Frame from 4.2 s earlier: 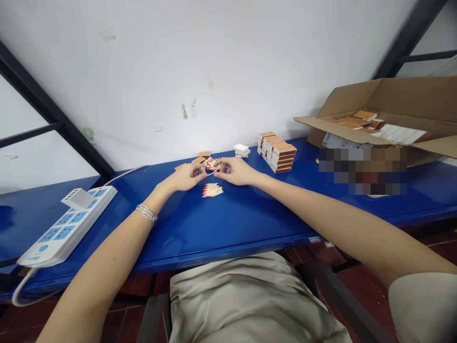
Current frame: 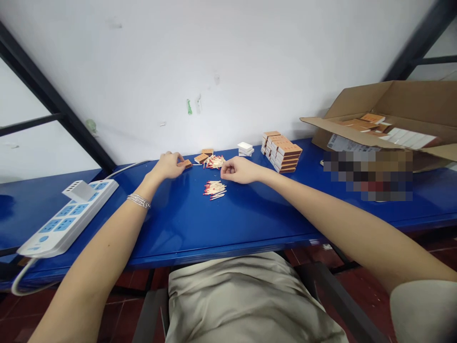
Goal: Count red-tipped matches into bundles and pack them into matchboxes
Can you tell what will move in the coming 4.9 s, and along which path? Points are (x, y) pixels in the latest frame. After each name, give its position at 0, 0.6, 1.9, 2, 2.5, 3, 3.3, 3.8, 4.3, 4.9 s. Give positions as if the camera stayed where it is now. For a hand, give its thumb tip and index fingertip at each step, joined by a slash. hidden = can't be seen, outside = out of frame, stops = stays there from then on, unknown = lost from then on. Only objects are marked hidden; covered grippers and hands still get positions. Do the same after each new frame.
orange matchbox sleeve: (185, 165) (185, 164) (188, 180) (186, 176) (185, 172) stops
white matchbox tray: (245, 146) (245, 146) (245, 146) (245, 146) (243, 144) (242, 185) (246, 188) stops
left hand: (186, 166)/(183, 163) (185, 169)/(182, 162) (184, 187)/(189, 175) (183, 184)/(187, 173) (184, 177)/(183, 167) (209, 189)/(205, 179) (220, 203)/(212, 188) (218, 196)/(210, 193) (220, 196)/(209, 195) (218, 192)/(209, 196)
right hand: (225, 178)/(223, 179) (219, 193)/(213, 176) (218, 189)/(215, 180) (225, 171)/(224, 165) (247, 148)/(245, 148) (254, 189)/(252, 187) (232, 194)/(228, 180) (219, 196)/(220, 190) stops

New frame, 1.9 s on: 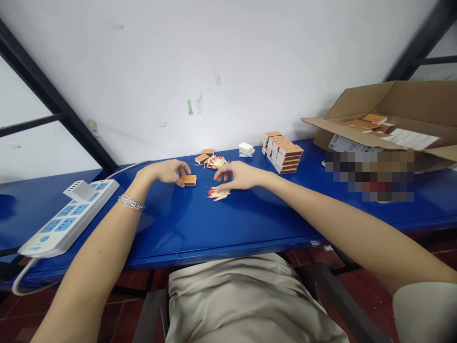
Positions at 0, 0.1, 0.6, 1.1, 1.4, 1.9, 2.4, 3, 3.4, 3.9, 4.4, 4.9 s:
orange matchbox sleeve: (189, 180) (187, 177) (185, 172) stops
white matchbox tray: (246, 146) (246, 146) (243, 144) (242, 186) (247, 188) stops
bundle of red-tipped matches: (218, 193) (219, 192) (219, 192) (219, 192) (220, 191) (219, 190) (220, 188) (219, 188) (218, 188) (219, 186) (221, 178) (238, 176)
left hand: (184, 187)/(190, 176) (184, 184)/(188, 173) (184, 177)/(184, 167) (210, 190)/(205, 180) (221, 203)/(213, 189) (219, 196)/(211, 193) (220, 196)/(209, 195) (219, 192)/(210, 196) (219, 192)/(211, 196) (217, 190)/(211, 194) (219, 184)/(213, 188) (237, 180)/(230, 184)
right hand: (219, 189)/(216, 181) (226, 171)/(225, 166) (247, 149)/(246, 148) (255, 190)/(252, 188) (233, 195)/(229, 181) (220, 196)/(220, 190) (220, 195)/(222, 191) (221, 194)/(220, 191) (220, 191)/(221, 190) (219, 191)/(222, 191) (221, 184)/(222, 184) (241, 181)/(244, 179)

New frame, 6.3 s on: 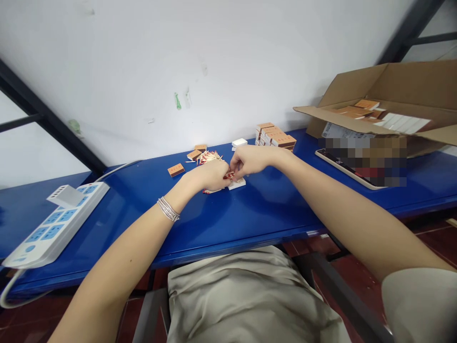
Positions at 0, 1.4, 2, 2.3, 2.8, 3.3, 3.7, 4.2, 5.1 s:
left hand: (231, 181)/(223, 185) (218, 185)/(223, 178) (222, 183)/(223, 180) (225, 182)/(225, 177) (220, 175)/(227, 173) (228, 178)/(229, 181) (229, 180)/(226, 175) (225, 190)/(223, 181) (223, 179)/(221, 164)
right hand: (234, 184)/(234, 178) (238, 184)/(232, 178) (234, 185)/(230, 177) (235, 184)/(231, 175) (241, 180)/(236, 174) (244, 183)/(240, 176) (235, 185)/(231, 172) (234, 190)/(228, 177) (238, 184)/(229, 173)

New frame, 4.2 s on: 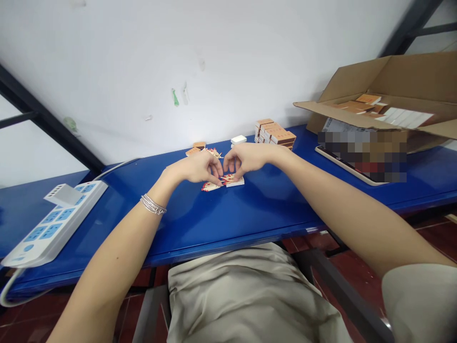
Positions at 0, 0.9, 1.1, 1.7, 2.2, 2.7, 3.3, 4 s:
white matchbox tray: (234, 181) (235, 171) (235, 168) (231, 167) (228, 164) (227, 164) (226, 163) (223, 159)
bundle of red-tipped matches: (231, 178) (233, 168) (233, 165) (230, 164) (227, 162) (227, 162) (226, 160) (223, 157)
left hand: (223, 188)/(221, 179) (222, 176)/(220, 161) (215, 177)/(212, 164) (213, 178)/(211, 167) (213, 178)/(211, 170) (217, 175)/(215, 170) (217, 174)/(216, 168) (220, 175)/(220, 162)
right hand: (233, 187)/(226, 174) (237, 181)/(228, 170) (236, 178)/(227, 167) (232, 177)/(223, 162) (229, 173)/(219, 158) (226, 170)/(220, 158) (226, 169)/(219, 157) (223, 163)/(220, 149)

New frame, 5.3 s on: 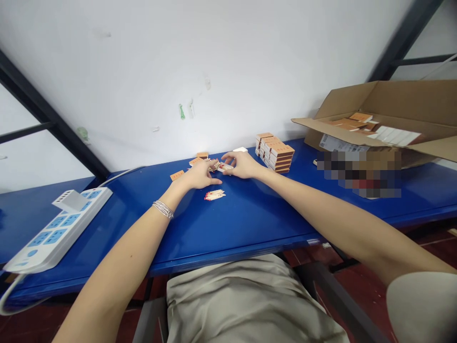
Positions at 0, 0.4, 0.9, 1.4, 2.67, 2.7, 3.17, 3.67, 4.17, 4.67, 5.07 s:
white matchbox tray: (225, 170) (223, 177) stops
left hand: (222, 184)/(222, 166) (222, 185)/(224, 172) (221, 184)/(221, 178) (221, 184)/(223, 173) stops
right hand: (224, 173)/(221, 160) (225, 183)/(217, 170) (234, 179)/(232, 177) (228, 176)/(226, 173) (224, 179)/(224, 178) (224, 179)/(224, 178) (222, 180)/(220, 179) (229, 166)/(230, 164) (308, 140)/(320, 148) (300, 154)/(315, 158) (305, 156)/(323, 167)

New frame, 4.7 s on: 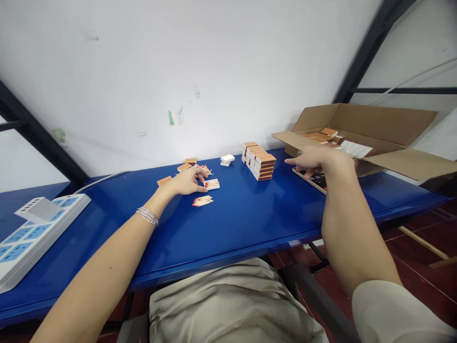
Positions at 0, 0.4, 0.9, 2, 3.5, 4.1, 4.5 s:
white matchbox tray: (212, 184) (212, 185) (212, 185) (205, 184) (192, 193) stops
small bunch of red-tipped matches: (203, 201) (203, 201) (203, 201) (203, 201) (198, 208) stops
left hand: (209, 191)/(207, 179) (209, 192)/(208, 179) (209, 191)/(208, 178) (202, 191)/(204, 180) (197, 216)/(192, 213) (191, 210)/(191, 213) (198, 208)/(195, 210)
right hand: (281, 163)/(294, 167) (286, 165)/(300, 175) (291, 162)/(303, 173) (208, 193)/(207, 184) (203, 211)/(200, 211) stops

